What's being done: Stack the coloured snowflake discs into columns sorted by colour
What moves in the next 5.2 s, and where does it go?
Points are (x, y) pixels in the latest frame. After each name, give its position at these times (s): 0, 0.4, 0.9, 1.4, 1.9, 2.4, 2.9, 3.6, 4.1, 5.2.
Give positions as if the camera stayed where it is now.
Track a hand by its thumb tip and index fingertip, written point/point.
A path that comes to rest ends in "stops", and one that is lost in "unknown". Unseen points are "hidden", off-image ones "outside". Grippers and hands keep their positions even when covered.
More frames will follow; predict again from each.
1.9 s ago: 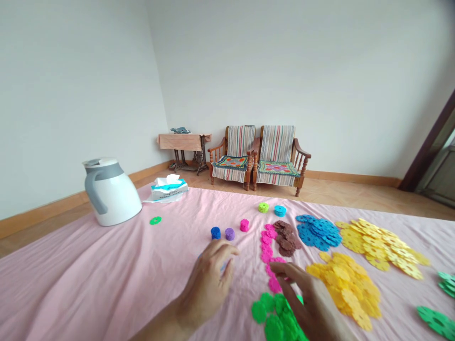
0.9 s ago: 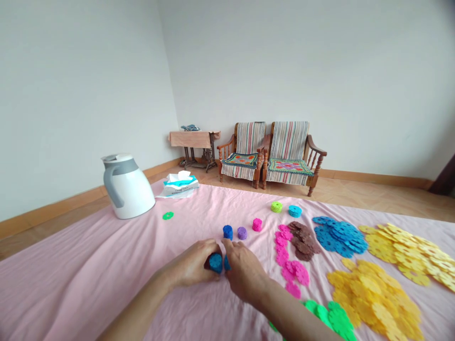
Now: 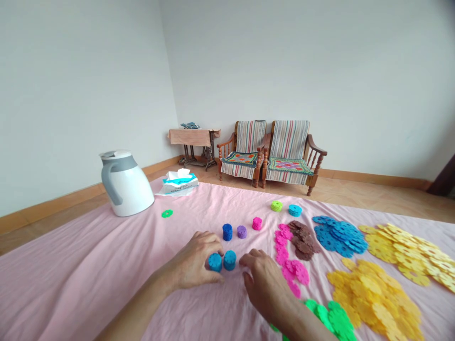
left hand: (222, 286)/(226, 262) (225, 285)/(227, 265) (226, 282)/(226, 265) (227, 281)/(227, 264) (226, 285)/(227, 266) (227, 278)/(228, 255) (247, 291)/(260, 298) (211, 275)/(225, 265) (215, 273)/(226, 264) (280, 306)/(282, 311)
right hand: (251, 274)/(239, 270) (252, 275)/(237, 274) (250, 275)/(237, 276) (249, 272)/(237, 273) (251, 269)/(234, 269) (254, 269)/(238, 264) (303, 248)/(294, 246) (304, 251)/(298, 255) (305, 254)/(297, 256) (304, 274)/(298, 271)

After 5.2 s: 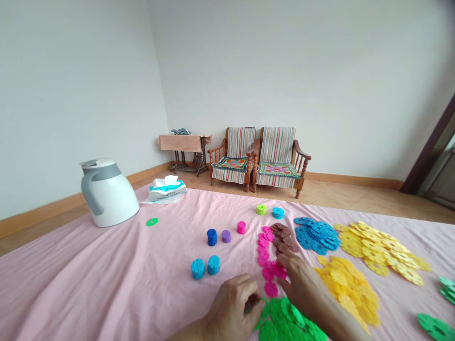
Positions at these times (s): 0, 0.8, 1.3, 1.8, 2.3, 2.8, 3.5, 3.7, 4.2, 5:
pink snowflake disc: hidden (282, 266) (247, 221) (241, 223) (242, 224) (242, 224) hidden hidden hidden hidden
pink snowflake disc: hidden hidden hidden hidden (263, 238) (264, 240) (242, 221) stops
right hand: (283, 274)/(277, 272) (285, 269)/(280, 262) (248, 226)/(245, 222) (243, 226)/(240, 222) (269, 235)/(264, 235) (267, 245)/(262, 243) (243, 224)/(243, 220) (243, 226)/(243, 222) (257, 219)/(256, 217) (270, 234)/(266, 233)

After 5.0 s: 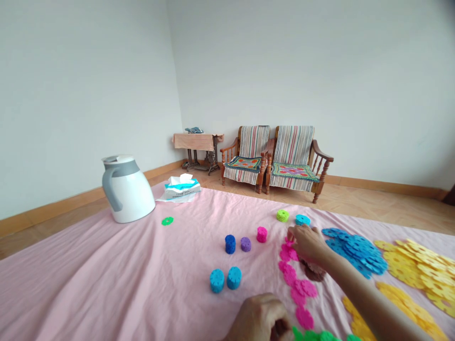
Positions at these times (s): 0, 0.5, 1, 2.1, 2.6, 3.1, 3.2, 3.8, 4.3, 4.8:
pink snowflake disc: hidden hidden (290, 253) (271, 248) (265, 253) (265, 253) (265, 253) (265, 253) (265, 253) hidden
pink snowflake disc: hidden hidden hidden hidden hidden (309, 287) (309, 287) (309, 287) (303, 277) (266, 251)
right hand: (295, 244)/(290, 242) (296, 264)/(289, 254) (292, 257)/(289, 254) (276, 254)/(273, 251) (274, 251)/(267, 251) (318, 292)/(303, 284) (316, 295)/(304, 287) (311, 292)/(298, 274) (310, 283)/(304, 276) (270, 256)/(266, 251)

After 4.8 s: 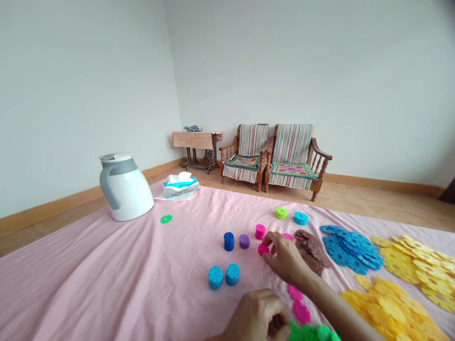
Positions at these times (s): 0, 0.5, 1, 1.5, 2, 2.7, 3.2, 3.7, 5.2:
pink snowflake disc: hidden hidden hidden hidden (298, 266) (271, 250) (264, 250) (264, 250) hidden
pink snowflake disc: (280, 268) (280, 268) (280, 268) (280, 268) (280, 268) (280, 268) (280, 268) (280, 268) (266, 249)
right hand: (268, 252)/(264, 248) (266, 254)/(263, 251) (269, 256)/(263, 249) (271, 253)/(264, 244) (291, 266)/(289, 262) (275, 255)/(273, 253) (269, 250)/(265, 247) (287, 274)/(281, 269) (272, 246)/(270, 251)

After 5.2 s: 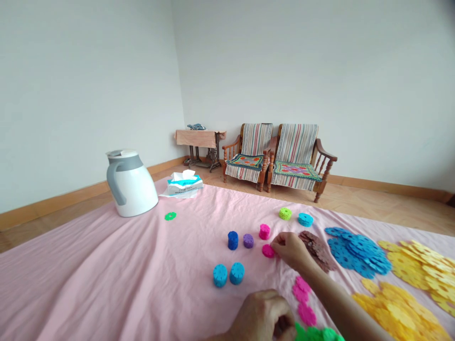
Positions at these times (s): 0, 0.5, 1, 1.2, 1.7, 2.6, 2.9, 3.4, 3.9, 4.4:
pink snowflake disc: (292, 237) (292, 237) (292, 237) (291, 237) (290, 237) (270, 248) (268, 249) (268, 250) (268, 250) hidden
pink snowflake disc: (289, 248) (289, 248) (289, 248) (289, 248) (289, 248) (289, 248) (289, 248) (289, 248) (287, 245) (271, 243)
right hand: (276, 246)/(274, 251) (270, 256)/(264, 246) (269, 251)/(265, 246) (280, 242)/(277, 238) (295, 240)/(292, 243) (276, 245)/(273, 249) (274, 246)/(271, 249) (289, 237)/(285, 240) (292, 246)/(290, 253) (280, 242)/(279, 251)

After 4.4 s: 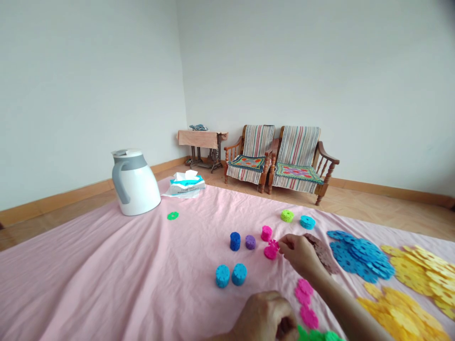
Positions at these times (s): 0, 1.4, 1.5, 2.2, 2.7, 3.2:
left hand: (291, 338)/(297, 339) (292, 339)/(297, 338) (292, 339)/(296, 338) (290, 339)/(295, 338) (289, 328)/(300, 329) (306, 311)/(317, 313)
right hand: (283, 244)/(281, 253) (272, 255)/(268, 245) (273, 256)/(267, 245) (278, 256)/(272, 242) unknown

